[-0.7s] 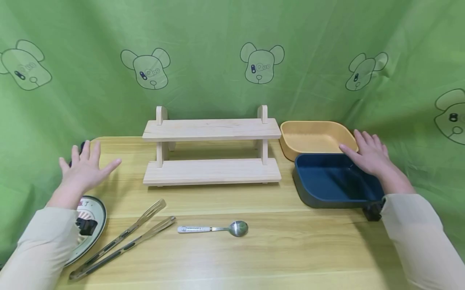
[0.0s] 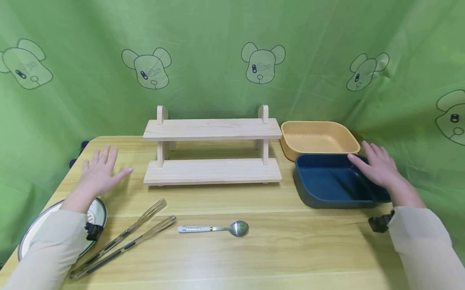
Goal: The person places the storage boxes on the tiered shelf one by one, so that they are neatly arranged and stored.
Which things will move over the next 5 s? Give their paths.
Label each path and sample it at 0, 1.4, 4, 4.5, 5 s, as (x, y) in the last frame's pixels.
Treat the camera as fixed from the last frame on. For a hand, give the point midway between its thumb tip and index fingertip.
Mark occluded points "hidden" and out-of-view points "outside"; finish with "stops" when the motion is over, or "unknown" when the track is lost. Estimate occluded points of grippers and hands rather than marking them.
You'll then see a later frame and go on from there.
dark blue storage box: (341, 180) (341, 180) hidden hidden (340, 150)
left hand: (137, 155) (161, 170) (165, 175) stops
right hand: (367, 148) (384, 169) unknown

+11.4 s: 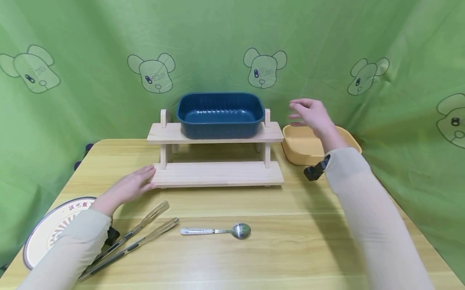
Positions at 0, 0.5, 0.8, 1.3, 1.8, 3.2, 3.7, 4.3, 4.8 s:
right hand: (301, 104) (329, 110) (345, 119) (364, 135) (366, 145) (363, 154) (365, 154) (367, 157) (369, 157)

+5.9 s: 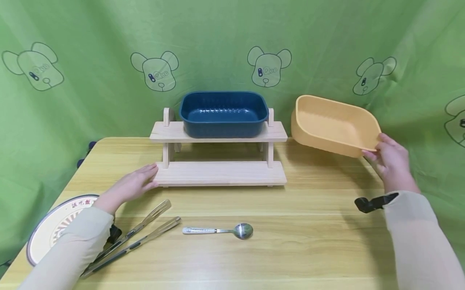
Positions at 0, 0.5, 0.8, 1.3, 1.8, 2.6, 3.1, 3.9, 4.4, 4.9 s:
yellow storage box: (336, 126) (338, 114) (332, 111) (308, 121) (277, 152) (239, 187) (238, 182) (234, 190) stops
right hand: (384, 139) (389, 130) (385, 128) (366, 132) (340, 149) (297, 180) (294, 178) stops

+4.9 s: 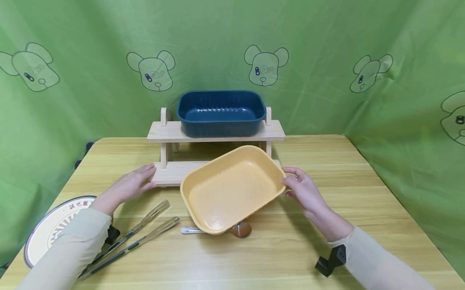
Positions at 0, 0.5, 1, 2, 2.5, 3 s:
yellow storage box: (232, 189) (233, 190) (233, 180) (227, 174) stops
right hand: (292, 175) (291, 180) (290, 185) (281, 187) stops

